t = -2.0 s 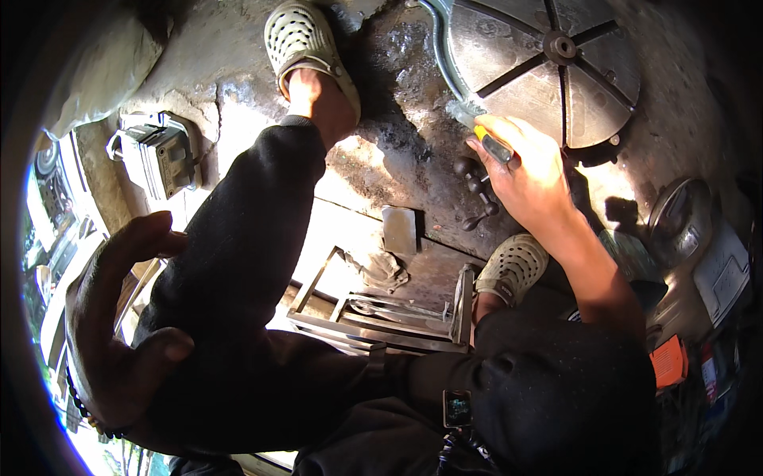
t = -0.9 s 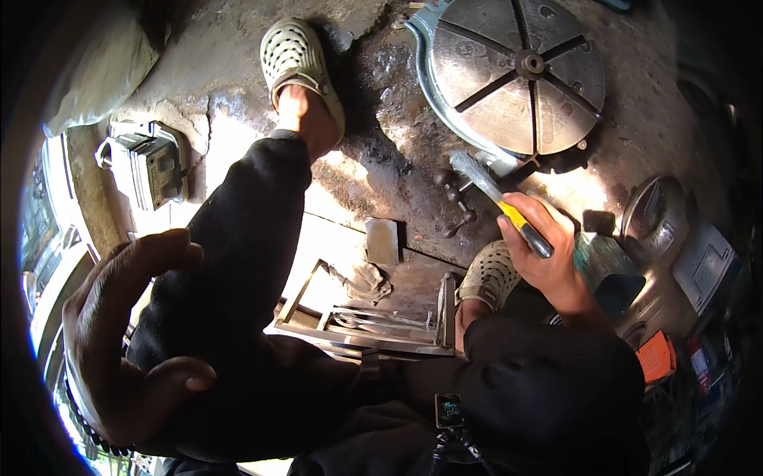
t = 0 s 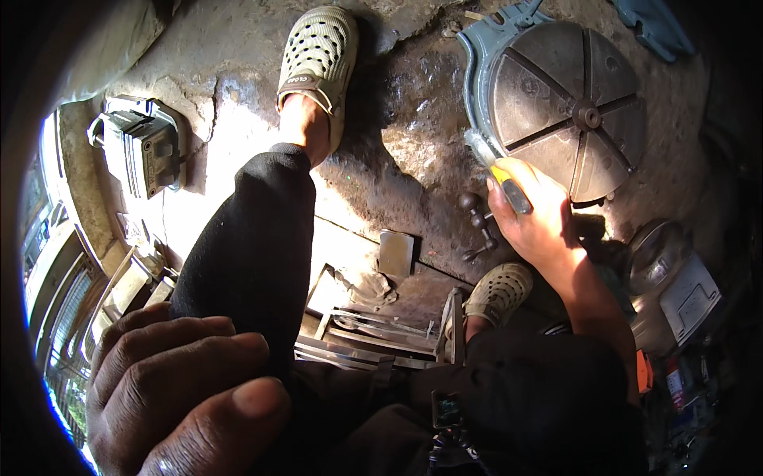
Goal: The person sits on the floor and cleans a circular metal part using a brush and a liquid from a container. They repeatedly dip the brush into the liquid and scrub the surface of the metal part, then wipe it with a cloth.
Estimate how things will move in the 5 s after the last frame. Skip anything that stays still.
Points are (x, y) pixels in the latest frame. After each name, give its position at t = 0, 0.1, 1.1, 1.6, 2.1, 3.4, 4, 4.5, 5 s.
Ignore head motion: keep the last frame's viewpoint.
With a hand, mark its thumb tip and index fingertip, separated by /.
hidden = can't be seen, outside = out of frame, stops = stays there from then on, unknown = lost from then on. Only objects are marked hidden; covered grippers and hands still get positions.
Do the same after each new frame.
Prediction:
paintbrush with yellow and black handle: (498, 173) (492, 155) (495, 13) (507, 15) outside (486, 25) (491, 18) outside outside
left hand: outside/(230, 351) outside/(220, 351) outside/(209, 374) outside/(205, 369) outside/(203, 353) outside/(210, 348) (200, 448)/(135, 247) outside (277, 8)/outside
right hand: (490, 183)/(498, 166) (489, 164)/(494, 151) (474, 16)/(499, 41) (504, 8)/(518, 19) outside (488, 19)/(494, 18) (487, 18)/(496, 19) outside outside

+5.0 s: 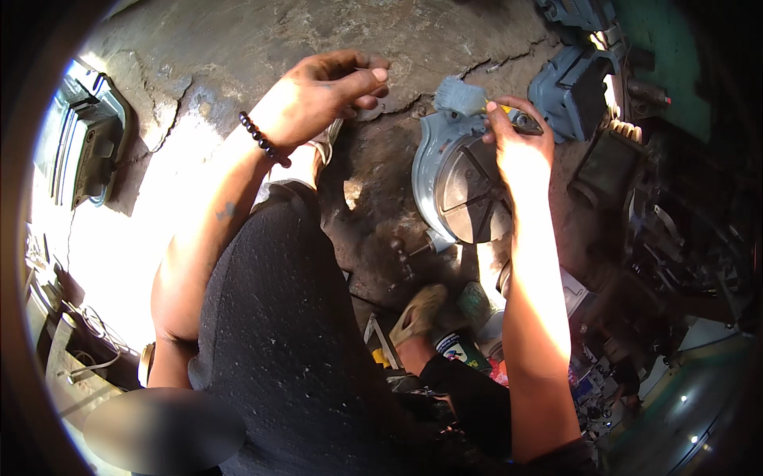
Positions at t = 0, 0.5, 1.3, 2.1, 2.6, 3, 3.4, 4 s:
paintbrush with yellow and black handle: (491, 108) (479, 116) (465, 112) (521, 93) (518, 88) (503, 93) (486, 84) (500, 79)
left hand: (377, 79)/(377, 71) (342, 99)/(344, 95) (331, 109)/(331, 106) (334, 110)/(332, 111) (323, 120)/(317, 115) (328, 119)/(322, 112) (328, 115)/(321, 109) unknown
right hand: (492, 105)/(498, 102) (470, 118)/(482, 118) (463, 106)/(474, 108) (522, 86)/(531, 96) (517, 79)/(527, 90) (496, 83)/(507, 85) (476, 80)/(487, 84) (491, 70)/(503, 79)

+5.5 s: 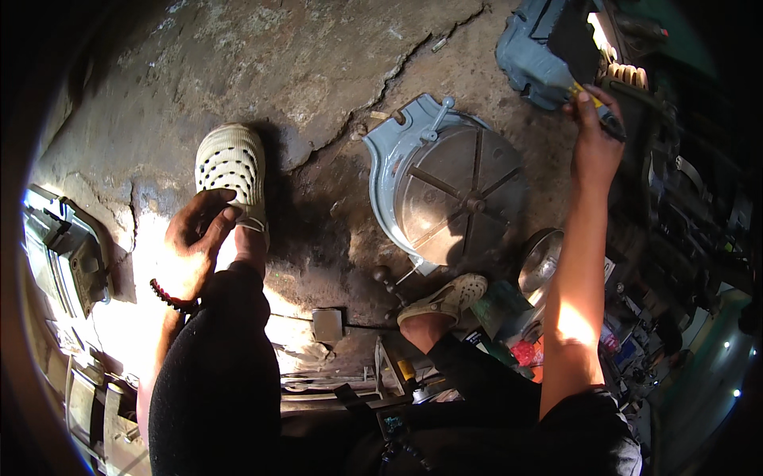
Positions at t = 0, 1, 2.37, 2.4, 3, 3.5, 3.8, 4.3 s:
paintbrush with yellow and black handle: (578, 92) (471, 90) (479, 108) (481, 108) (519, 116) (496, 110) (508, 119) (529, 118)
left hand: (229, 211)/(231, 198) (239, 200)/(238, 190) (238, 210)/(237, 200) (239, 208)/(238, 199) (239, 204)/(237, 191) (246, 196)/(243, 187) (237, 196)/(233, 184) (235, 197)/(233, 183)
right hand: (576, 91)/(578, 86) (475, 91)/(472, 83) (485, 117)/(478, 104) (488, 119)/(481, 105) (524, 126)/(518, 110) (503, 118)/(494, 104) (517, 132)/(509, 117) (535, 132)/(530, 114)

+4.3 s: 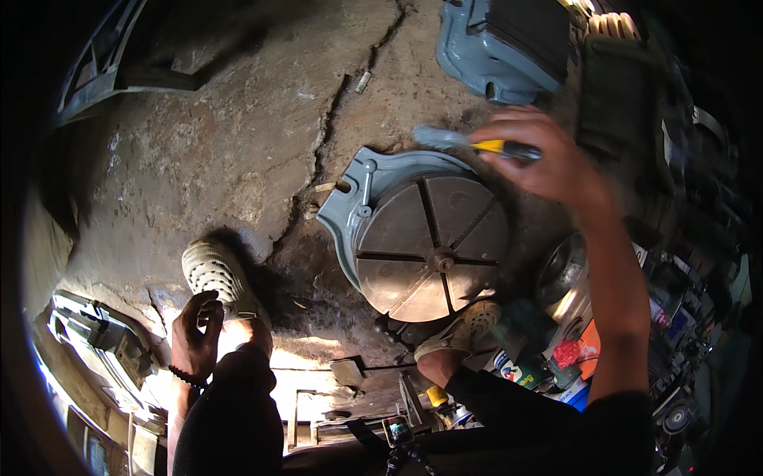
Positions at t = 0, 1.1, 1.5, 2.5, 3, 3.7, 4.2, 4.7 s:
paintbrush with yellow and black handle: (479, 145) (481, 178) (483, 185) (572, 210) (530, 183) (510, 175) (523, 219) (533, 255)
left hand: (216, 309)/(214, 293) (226, 306)/(222, 290) (221, 308)/(218, 291) (104, 437)/(74, 380) (309, 445)/(296, 411) (391, 458)/(362, 421) (405, 464)/(355, 431) (407, 461)/(340, 426)
right hand: (492, 160)/(477, 141) (491, 193)/(482, 177) (496, 203)/(488, 188) (564, 220)/(571, 204) (529, 199)/(528, 174) (512, 190)/(506, 167) (523, 231)/(521, 218) (534, 265)/(531, 246)

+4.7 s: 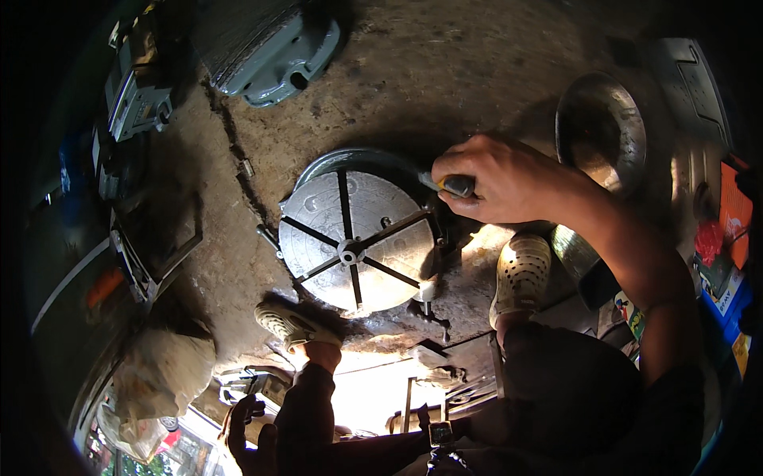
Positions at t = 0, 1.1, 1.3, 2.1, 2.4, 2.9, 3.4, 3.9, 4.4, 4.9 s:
paintbrush with yellow and black handle: (444, 183) (337, 144) (344, 141) (396, 144) (415, 155) (443, 172) (468, 193) (457, 186) (470, 194) (477, 186)
left hand: (275, 423)/(249, 393) (260, 402)/(250, 377) stops
right hand: (445, 198)/(437, 174) (349, 157)/(333, 133) (356, 156)/(340, 131) (406, 160)/(397, 137) (420, 171)/(416, 151) (445, 186)/(439, 167) (469, 206)/(460, 185) (458, 197)/(455, 184) (469, 203)/(470, 191) (473, 200)/(477, 186)

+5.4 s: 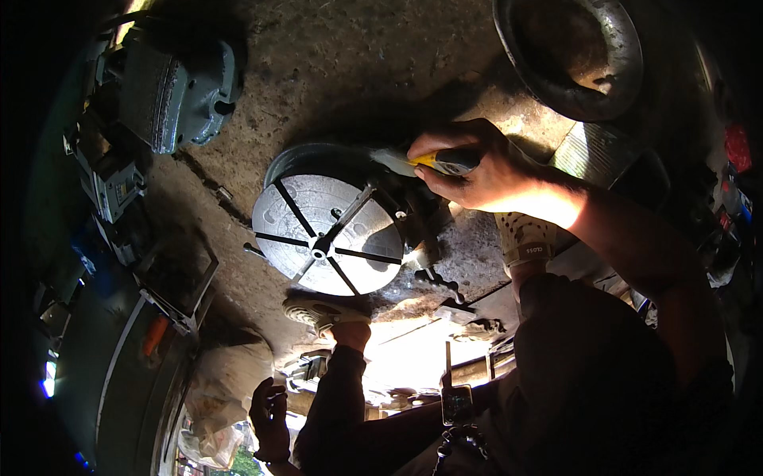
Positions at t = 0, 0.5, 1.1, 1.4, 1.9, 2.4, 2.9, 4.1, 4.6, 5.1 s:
paintbrush with yellow and black handle: (422, 161) (445, 172) (438, 157) (457, 183) (422, 115) (446, 163) (441, 176) (444, 149) (421, 125) (446, 186)
right hand: (422, 172)/(417, 159) (445, 184)/(438, 170) (442, 177)/(438, 164) (455, 188)/(458, 181) (407, 117)/(419, 114) (446, 177)/(446, 171) (433, 188)/(435, 177) (434, 164)/(439, 156) (408, 127)/(422, 117) (438, 188)/(440, 179)

